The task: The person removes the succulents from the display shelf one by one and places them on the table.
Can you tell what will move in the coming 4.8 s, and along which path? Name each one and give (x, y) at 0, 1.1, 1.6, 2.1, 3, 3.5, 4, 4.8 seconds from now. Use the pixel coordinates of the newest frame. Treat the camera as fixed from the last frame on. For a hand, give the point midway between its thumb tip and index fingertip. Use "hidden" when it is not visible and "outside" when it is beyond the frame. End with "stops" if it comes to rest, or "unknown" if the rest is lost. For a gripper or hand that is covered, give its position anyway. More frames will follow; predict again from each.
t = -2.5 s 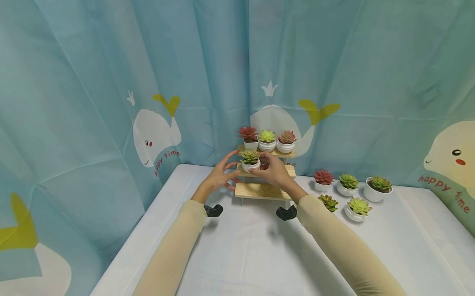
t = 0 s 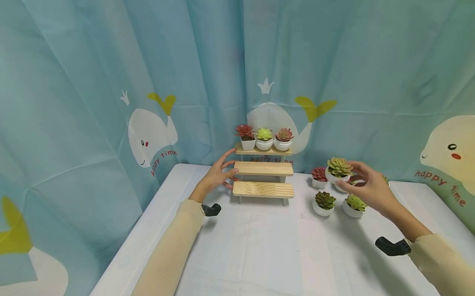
green succulent in round white pot: (338, 171) (385, 191) (389, 201) (385, 203) stops
right hand: (342, 173) (385, 195) (391, 204) (391, 206) (393, 207) (393, 207) (394, 207) (398, 198)

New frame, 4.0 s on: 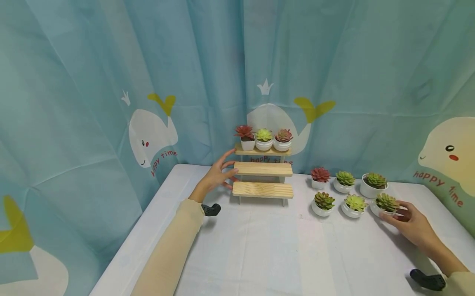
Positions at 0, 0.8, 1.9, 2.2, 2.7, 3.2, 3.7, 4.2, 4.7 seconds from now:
right hand: (392, 207) (396, 198) (377, 162) (361, 155) (331, 146) (308, 142) (293, 139) (285, 140) (284, 140)

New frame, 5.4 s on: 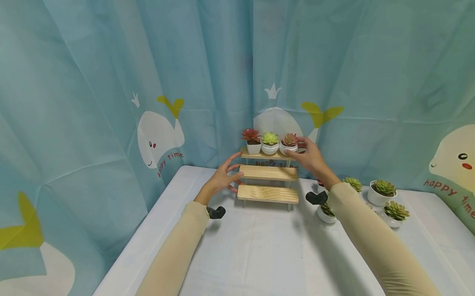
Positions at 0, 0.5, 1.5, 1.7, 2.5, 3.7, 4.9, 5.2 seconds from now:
pink succulent in round white pot: (289, 144) (289, 144) (298, 143) (299, 145) (310, 159) (343, 201) (338, 226) (334, 232)
right hand: (290, 145) (290, 145) (300, 144) (301, 146) (312, 159) (346, 202) (340, 227) (336, 233)

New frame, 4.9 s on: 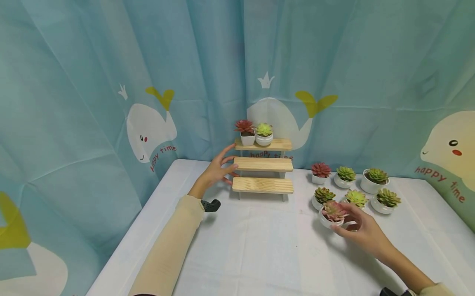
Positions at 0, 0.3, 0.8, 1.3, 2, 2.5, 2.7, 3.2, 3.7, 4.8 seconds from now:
pink succulent in round white pot: (332, 215) (329, 220) (326, 224) stops
right hand: (334, 215) (330, 221) (328, 224) (328, 226) (328, 225) (328, 225) (328, 225) (335, 220) (341, 207) (337, 183)

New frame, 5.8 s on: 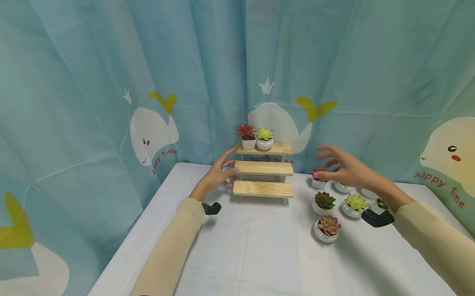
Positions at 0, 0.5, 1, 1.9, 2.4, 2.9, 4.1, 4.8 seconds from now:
right hand: (315, 162) (302, 154) (290, 148) (272, 140) (268, 140) (266, 140) unknown

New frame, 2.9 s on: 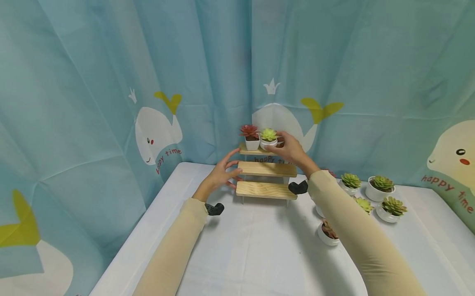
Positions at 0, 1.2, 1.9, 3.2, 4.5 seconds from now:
lime succulent in ribbed white pot: (269, 139) hidden (269, 140) (282, 146) (299, 158)

